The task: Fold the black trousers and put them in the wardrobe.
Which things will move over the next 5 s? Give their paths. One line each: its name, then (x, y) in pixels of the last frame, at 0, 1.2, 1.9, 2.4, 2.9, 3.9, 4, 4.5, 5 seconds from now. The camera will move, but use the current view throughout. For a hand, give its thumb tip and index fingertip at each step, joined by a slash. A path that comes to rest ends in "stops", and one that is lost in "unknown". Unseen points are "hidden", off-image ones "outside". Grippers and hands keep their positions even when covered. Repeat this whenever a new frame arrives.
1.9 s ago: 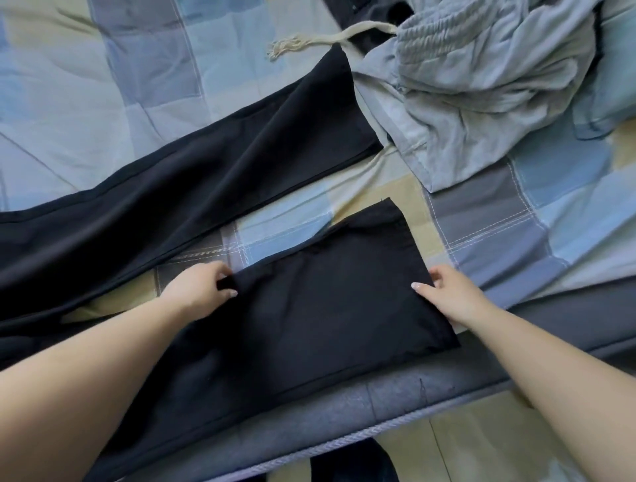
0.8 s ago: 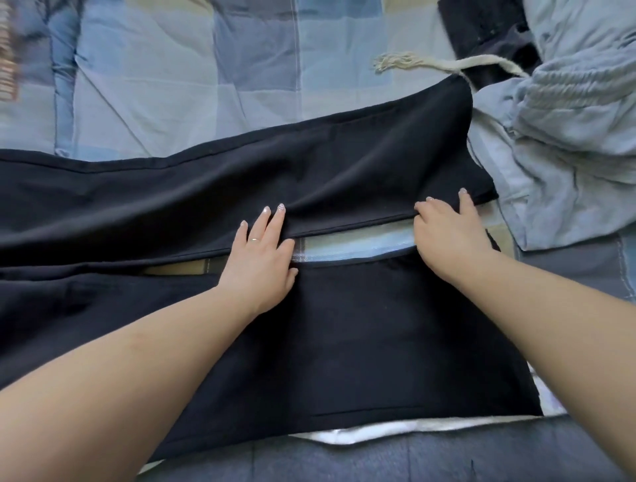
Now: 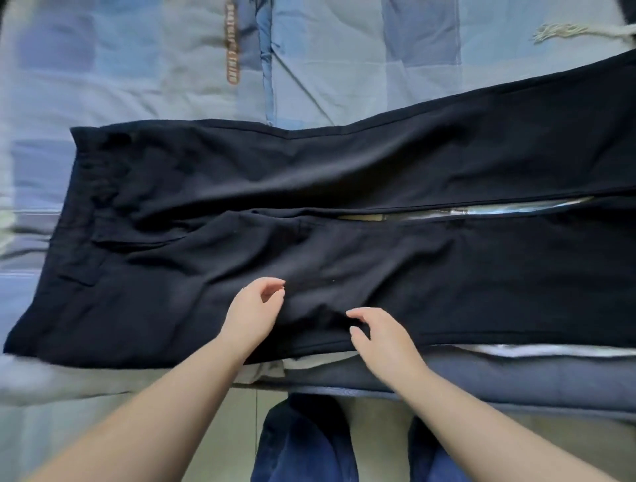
black trousers: (318, 234) (207, 263) (236, 187) (253, 180) (260, 178) (291, 196) (291, 196) (291, 196) (346, 192)
left hand: (281, 292)/(287, 283) (33, 374)/(35, 372) (73, 129)/(74, 130) (82, 193)/(78, 195) (102, 223)/(116, 230) (145, 255)/(150, 254) (180, 259)/(188, 255) (398, 241)/(397, 236) (507, 252)/(533, 237)
right hand: (353, 324)/(345, 308) (199, 371)/(202, 369) (238, 107)/(226, 112) (244, 198)/(232, 210) (246, 197)/(256, 195) (270, 259)/(273, 252) (288, 260)/(288, 253) (501, 288)/(506, 271) (611, 347)/(579, 287)

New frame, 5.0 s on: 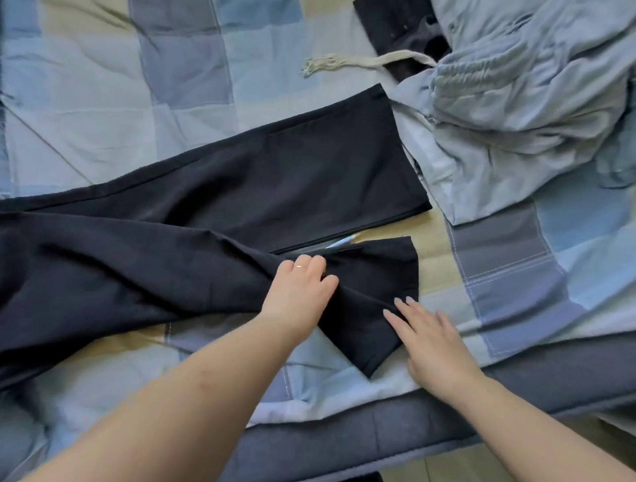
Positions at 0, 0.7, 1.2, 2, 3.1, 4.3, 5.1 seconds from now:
black trousers: (139, 258) (218, 211) (290, 210) (264, 257) (134, 269) outside outside
left hand: (305, 300)/(331, 278) (332, 153)/(329, 152) (337, 95)/(320, 64) (297, 184)/(290, 157) (350, 203)/(355, 207) outside (110, 260)/(118, 224)
right hand: (422, 375)/(391, 316) (401, 204)/(401, 200) (412, 153)/(415, 158) (465, 208)/(462, 221) (396, 188)/(382, 164) outside (119, 318)/(120, 322)

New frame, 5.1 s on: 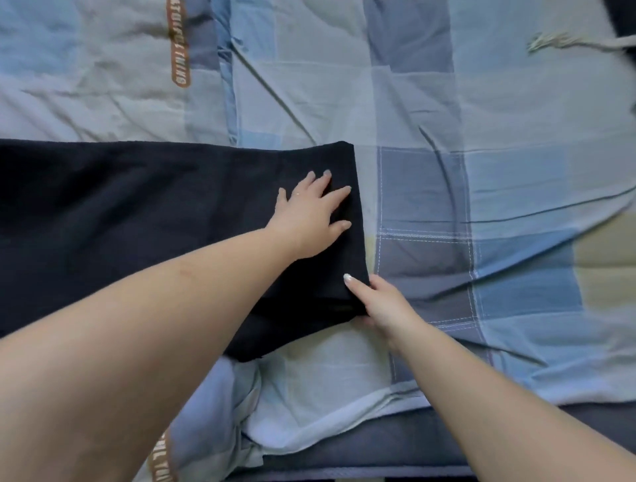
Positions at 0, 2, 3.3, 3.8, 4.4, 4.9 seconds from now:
black trousers: (149, 219) outside (14, 248) (25, 267) (30, 278) outside
left hand: (346, 219)/(346, 185) (110, 418)/(115, 426) (102, 233)/(112, 202) (40, 233)/(2, 196) outside/(17, 255) outside
right hand: (344, 277)/(341, 282) outside (71, 350)/(87, 299) (103, 332)/(104, 294) (138, 245)/(162, 236) (116, 238)/(147, 219)

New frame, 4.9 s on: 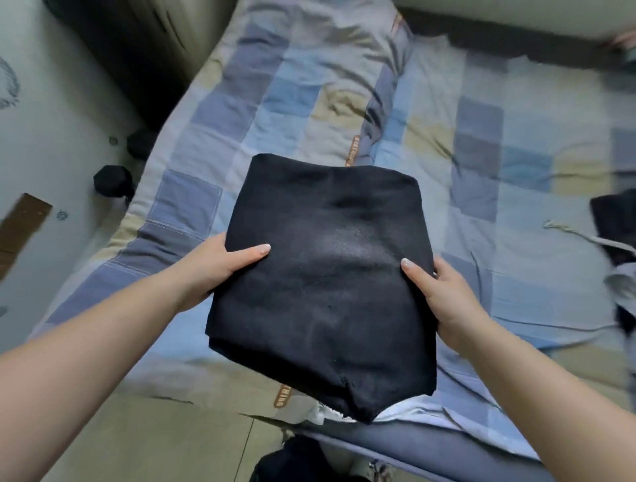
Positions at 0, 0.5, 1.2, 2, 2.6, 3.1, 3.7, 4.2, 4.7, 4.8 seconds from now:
black trousers: (328, 278) outside hidden hidden hidden hidden hidden hidden hidden hidden
left hand: (272, 251)/(271, 238) (548, 200)/(512, 170) unknown
right hand: (401, 260)/(400, 256) outside unknown

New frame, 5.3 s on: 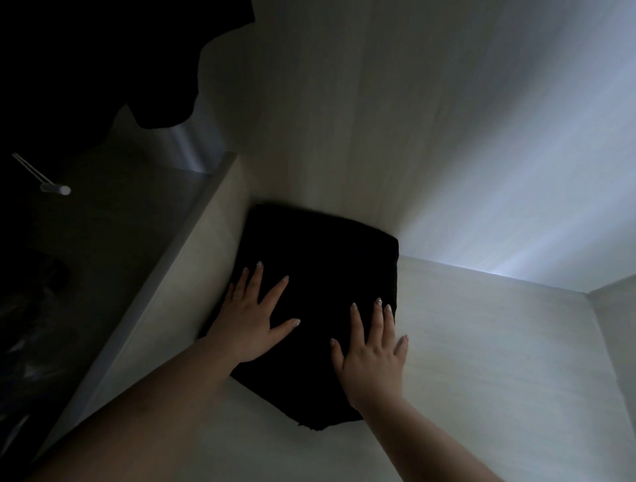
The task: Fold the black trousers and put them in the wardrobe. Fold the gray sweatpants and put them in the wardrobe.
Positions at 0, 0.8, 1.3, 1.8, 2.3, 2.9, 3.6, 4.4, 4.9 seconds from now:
black trousers: (313, 310) (322, 344) (322, 344) hidden hidden hidden hidden hidden hidden

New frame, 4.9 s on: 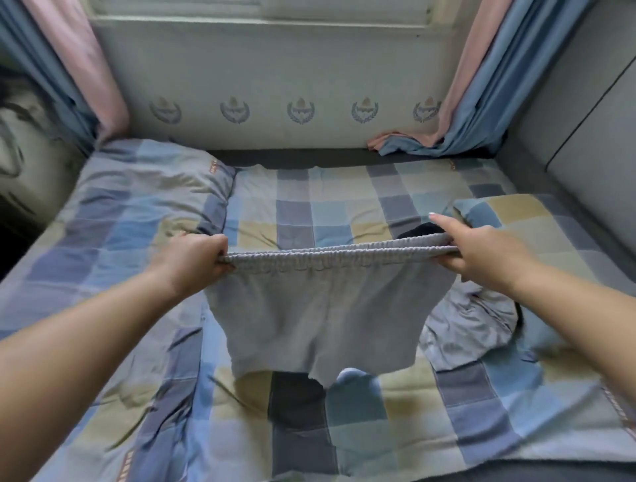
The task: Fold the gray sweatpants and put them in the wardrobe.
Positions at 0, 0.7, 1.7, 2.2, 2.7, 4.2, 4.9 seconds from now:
gray sweat shorts: (328, 308) (304, 206) (308, 354) (310, 364) (295, 357) (345, 360) (354, 371)
left hand: (229, 261)/(217, 251) (207, 152)/(191, 133) outside/(248, 475) (247, 468)/(248, 473) (225, 443)/(227, 435) (389, 430)/(388, 397) (350, 375)/(341, 337)
right hand: (436, 254)/(429, 223) (408, 146)/(408, 127) (373, 467)/(370, 431) outside (237, 397)/(236, 371) (379, 343)/(382, 322) (361, 332)/(357, 328)

